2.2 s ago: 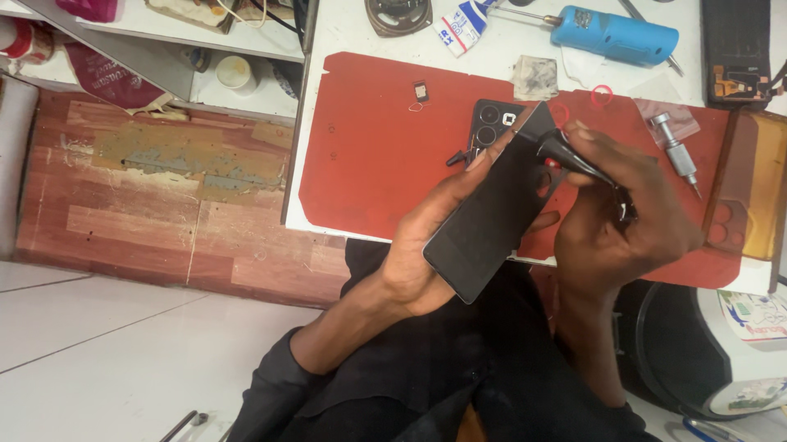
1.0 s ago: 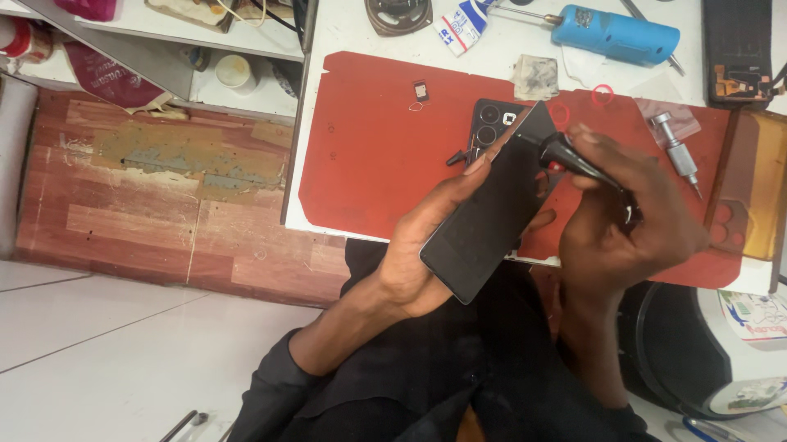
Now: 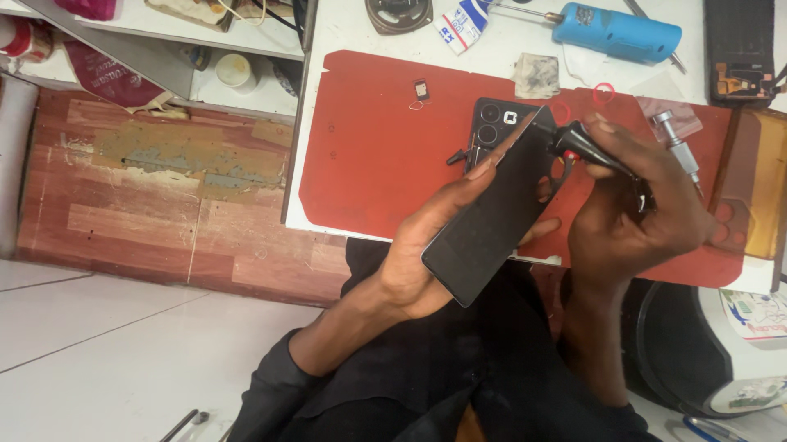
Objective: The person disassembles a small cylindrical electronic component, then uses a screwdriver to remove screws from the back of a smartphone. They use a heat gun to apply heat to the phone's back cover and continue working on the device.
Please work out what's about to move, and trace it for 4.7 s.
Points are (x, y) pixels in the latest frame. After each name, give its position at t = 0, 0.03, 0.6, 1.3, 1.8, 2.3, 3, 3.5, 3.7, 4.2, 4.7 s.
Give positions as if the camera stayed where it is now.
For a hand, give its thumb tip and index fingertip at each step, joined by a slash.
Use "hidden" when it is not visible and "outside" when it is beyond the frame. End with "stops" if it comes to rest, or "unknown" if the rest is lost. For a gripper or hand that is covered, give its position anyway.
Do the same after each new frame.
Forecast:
black glue tube with nozzle: (599, 157) (599, 157) (607, 150) (613, 145) (622, 159) (619, 170) (561, 188) (547, 189) (548, 188) (558, 184) (561, 189)
left hand: (478, 170)/(526, 132) (478, 170)/(526, 131) (479, 174)/(527, 132) (478, 178)/(525, 134) (496, 215)/(506, 117) (422, 148)/(481, 101) (432, 164)/(484, 107) (440, 178)/(489, 120) (442, 180)/(489, 125) (441, 183)/(488, 123) (442, 186)/(492, 130)
right hand: (606, 140)/(608, 127) (607, 140)/(608, 127) (609, 139)/(609, 132) (614, 132)/(617, 122) (634, 148)/(645, 137) (625, 175)/(628, 157) (560, 173)/(575, 149) (550, 161)/(557, 148) (549, 159)/(553, 146) (565, 160)/(565, 144) (575, 166)/(572, 148)

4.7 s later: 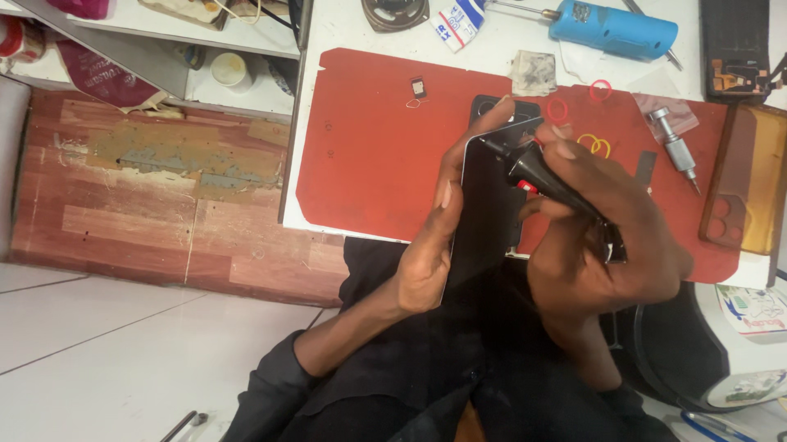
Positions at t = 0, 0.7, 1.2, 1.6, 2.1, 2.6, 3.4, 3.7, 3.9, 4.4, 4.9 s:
black phone back cover: (486, 216) (486, 215) (489, 216) (487, 213) (487, 213) (489, 213) (490, 210) (490, 212) (489, 211) (484, 202) (537, 198)
black glue tube with nozzle: (561, 190) (571, 184) (566, 194) (580, 186) (587, 180) (597, 174) (596, 174) (607, 167) (600, 169) (663, 162) (688, 146)
left hand: (442, 186)/(492, 131) (441, 195)/(492, 136) (446, 198)/(494, 132) (452, 201)/(500, 117) (452, 198)/(493, 115) (455, 204)/(495, 116) (457, 206)/(497, 117) (454, 206)/(494, 120) (454, 208)/(493, 120) (448, 210)/(430, 100) (511, 261)/(403, 111)
right hand: (574, 167)/(571, 149) (574, 160)/(584, 154) (570, 168)/(581, 158) (591, 161)/(593, 150) (593, 156)/(592, 150) (593, 155)/(604, 146) (600, 158)/(604, 150) (601, 150)/(613, 137) (603, 153)/(614, 141) (664, 178)/(677, 139) (712, 168)/(690, 138)

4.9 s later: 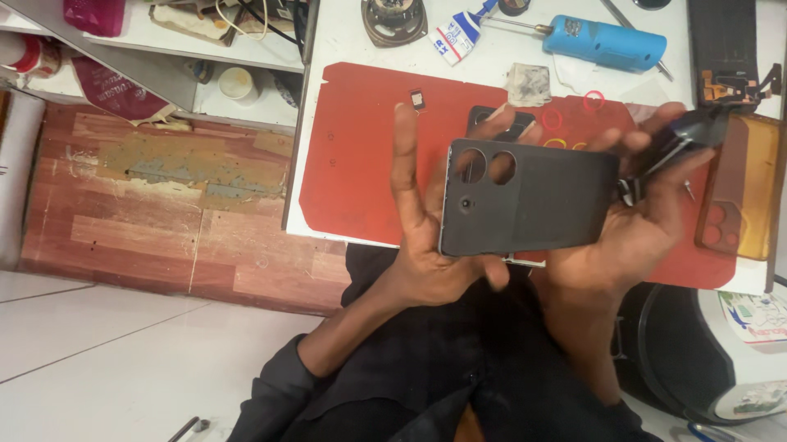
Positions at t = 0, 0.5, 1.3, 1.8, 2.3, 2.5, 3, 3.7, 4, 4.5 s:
black phone back cover: (529, 199) (525, 211) (476, 174) stops
black glue tube with nozzle: (676, 145) (688, 150) (480, 227) (479, 229) (484, 226) (482, 229) (488, 225) (492, 221) (500, 213) (509, 203)
left hand: (502, 260)/(393, 115) (430, 139)/(558, 139) (413, 134)/(506, 121) (419, 143)/(507, 116) (421, 145)/(508, 116) (421, 146)/(506, 114) (421, 144)/(505, 111) (420, 148)/(497, 118) (418, 147)/(498, 121) (414, 145)/(497, 124)
right hand: (701, 166)/(678, 137) (730, 181)/(683, 148) (475, 213)/(476, 186) (472, 216)/(474, 193) (493, 216)/(480, 189) (500, 219)/(479, 192) (501, 212)/(485, 184) (508, 198)/(489, 177) (515, 196)/(498, 175) (525, 191)/(508, 169)

